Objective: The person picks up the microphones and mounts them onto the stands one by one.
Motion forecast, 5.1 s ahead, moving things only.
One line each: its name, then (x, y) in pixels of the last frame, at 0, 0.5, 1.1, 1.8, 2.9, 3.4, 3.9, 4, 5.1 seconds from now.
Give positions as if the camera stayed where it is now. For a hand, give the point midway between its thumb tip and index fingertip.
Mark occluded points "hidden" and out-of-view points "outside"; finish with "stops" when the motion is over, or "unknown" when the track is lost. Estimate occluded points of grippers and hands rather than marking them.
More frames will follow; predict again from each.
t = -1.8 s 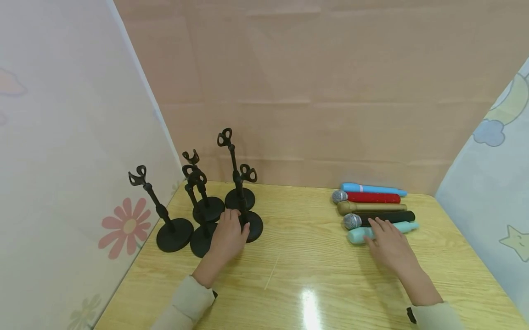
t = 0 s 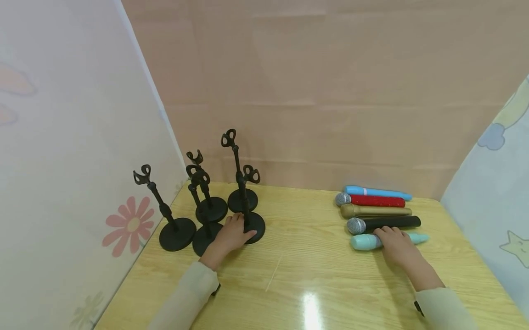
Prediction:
mint green microphone: (387, 241) (387, 237) (381, 214) (373, 209) (360, 198) (349, 194) (332, 188) (330, 187) (323, 187)
black microphone stand: (246, 204) (247, 204) (251, 208) (263, 217) (283, 228) (293, 234) (302, 236) (302, 236) (307, 242)
left hand: (253, 225) (254, 227) (258, 231) (268, 243) (287, 255) (296, 260) (303, 263) (304, 263) (309, 269)
right hand: (387, 242) (385, 239) (382, 217) (372, 210) (354, 198) (343, 196) (325, 192) (323, 190) (314, 188)

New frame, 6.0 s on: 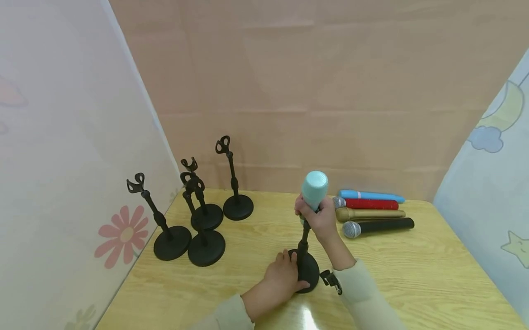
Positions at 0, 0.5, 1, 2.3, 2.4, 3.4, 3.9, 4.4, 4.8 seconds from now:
left hand: (306, 274) (307, 274) (306, 273) (301, 262) (303, 258) (314, 246) (315, 248) stops
right hand: (302, 204) (302, 204) (302, 203) (317, 250) (315, 257) (309, 274) stops

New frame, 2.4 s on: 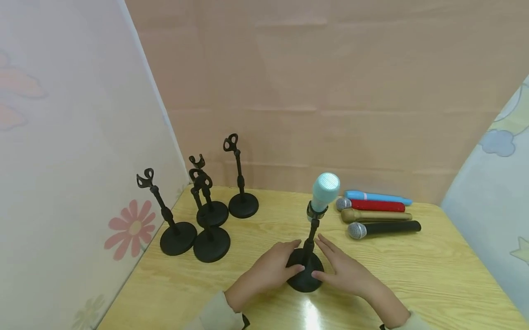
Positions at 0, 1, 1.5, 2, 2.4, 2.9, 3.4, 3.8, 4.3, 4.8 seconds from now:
mint green microphone: (322, 198) (322, 197) (321, 198) (321, 197) (320, 199) (319, 210) (319, 215) stops
left hand: (308, 257) (320, 246) (320, 248) (318, 250) (319, 250) (318, 249) (320, 250) (320, 253) (317, 253) (302, 272)
right hand: (319, 256) (313, 273) (314, 276) (314, 277) (314, 274) (312, 274) (314, 277) stops

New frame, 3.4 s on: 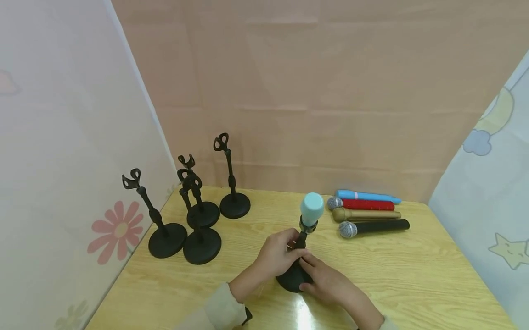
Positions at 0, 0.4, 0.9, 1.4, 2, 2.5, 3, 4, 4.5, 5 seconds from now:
mint green microphone: (311, 214) (309, 215) (309, 214) (309, 214) (309, 209) (309, 201) (311, 190) (313, 177) (312, 171) (314, 165)
black microphone stand: (300, 246) (299, 247) (299, 246) (299, 246) (300, 242) (301, 234) (303, 224) (305, 210) (305, 203) (306, 198)
left hand: (311, 250) (311, 253) (309, 253) (293, 272) (296, 269) (297, 262) (299, 251) (302, 237) (302, 229) (304, 222)
right hand: (305, 277) (304, 279) (305, 279) (305, 278) (304, 272) (304, 264) (307, 252) (308, 237) (309, 230) (309, 223)

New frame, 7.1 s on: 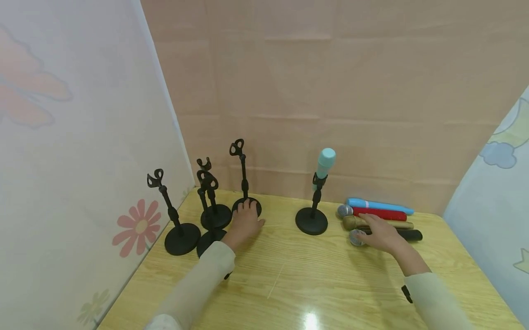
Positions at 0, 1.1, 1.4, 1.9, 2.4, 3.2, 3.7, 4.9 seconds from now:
black microphone with silver mesh head: (387, 236) (385, 237) (386, 239) (387, 242) (391, 240) (382, 218) (381, 214) (370, 215)
black microphone stand: (245, 186) (245, 186) (245, 186) (245, 186) (247, 188) (254, 194) (259, 199) (273, 214)
left hand: (263, 213) (252, 211) (252, 211) (251, 211) (253, 214) (260, 221) (264, 226) (276, 240)
right hand: (363, 228) (384, 242) (386, 241) (386, 244) (387, 242) (381, 222) (379, 216) (365, 212)

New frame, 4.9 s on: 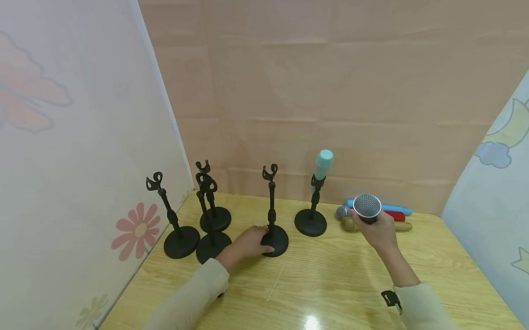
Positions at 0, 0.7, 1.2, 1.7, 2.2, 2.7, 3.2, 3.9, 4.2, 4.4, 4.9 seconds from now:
black microphone with silver mesh head: (369, 215) (363, 211) (359, 207) (354, 202) (348, 196) (340, 187) (334, 182) (323, 186) stops
black microphone stand: (272, 215) (281, 223) (288, 230) (294, 234) (299, 239) (303, 242) (307, 245) stops
left hand: (275, 242) (284, 251) (290, 258) (294, 263) (298, 267) (303, 271) (306, 275) (309, 278) stops
right hand: (363, 213) (356, 209) (350, 205) (345, 200) (338, 194) (328, 188) (321, 183) (312, 186) (311, 189) stops

